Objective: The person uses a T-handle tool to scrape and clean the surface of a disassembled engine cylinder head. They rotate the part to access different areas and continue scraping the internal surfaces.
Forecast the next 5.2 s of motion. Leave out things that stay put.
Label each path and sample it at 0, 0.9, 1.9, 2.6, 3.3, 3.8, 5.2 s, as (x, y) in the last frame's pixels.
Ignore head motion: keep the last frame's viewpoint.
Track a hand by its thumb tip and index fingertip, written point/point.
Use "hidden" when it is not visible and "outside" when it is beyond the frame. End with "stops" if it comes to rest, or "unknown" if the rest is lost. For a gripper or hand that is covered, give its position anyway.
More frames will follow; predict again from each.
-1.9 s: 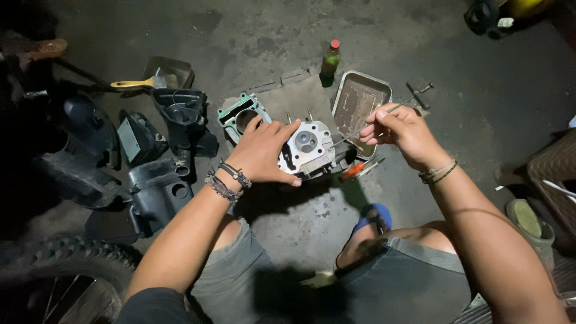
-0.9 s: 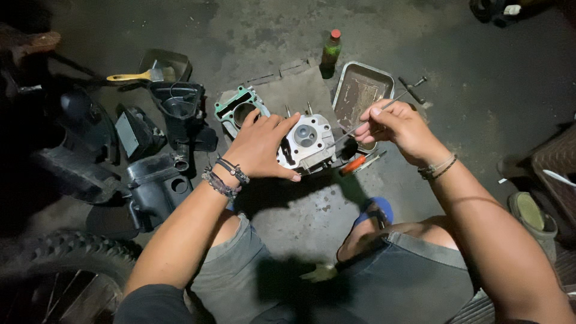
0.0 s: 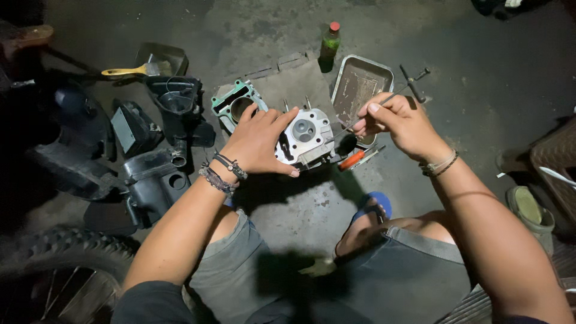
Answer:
right hand: (368, 106)/(358, 112) (369, 107)/(359, 113) (371, 102)/(361, 108) (371, 98)/(360, 105) stops

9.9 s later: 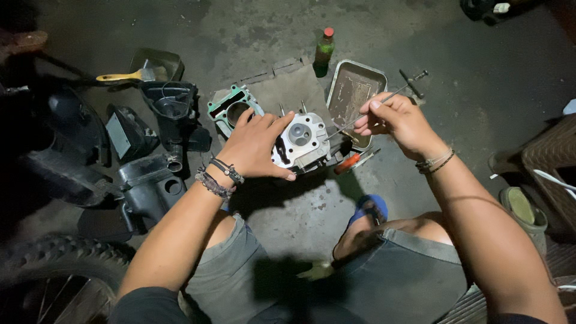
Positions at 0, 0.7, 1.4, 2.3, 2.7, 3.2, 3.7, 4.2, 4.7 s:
right hand: (370, 103)/(361, 110) (370, 103)/(362, 110) (366, 104)/(357, 110) (363, 108)/(353, 115) (363, 109)/(354, 116) (363, 110)/(354, 116) (355, 119)/(347, 130) stops

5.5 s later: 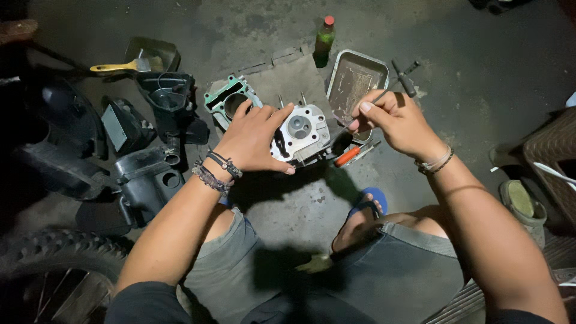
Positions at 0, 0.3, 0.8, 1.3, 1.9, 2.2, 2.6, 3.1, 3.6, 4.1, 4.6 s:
metal T-handle tool: (375, 100) (375, 100) (376, 101) (376, 101) (376, 99) (379, 94) (383, 93) (376, 103) (359, 112) stops
right hand: (360, 107)/(353, 120) (358, 108)/(352, 120) (357, 109)/(351, 123) (358, 109)/(352, 123) (363, 103)/(355, 111) (367, 96)/(358, 105) (375, 92)/(365, 99) (369, 102)/(361, 109) (357, 108)/(348, 113) (348, 113)/(340, 117) (353, 110)/(344, 114)

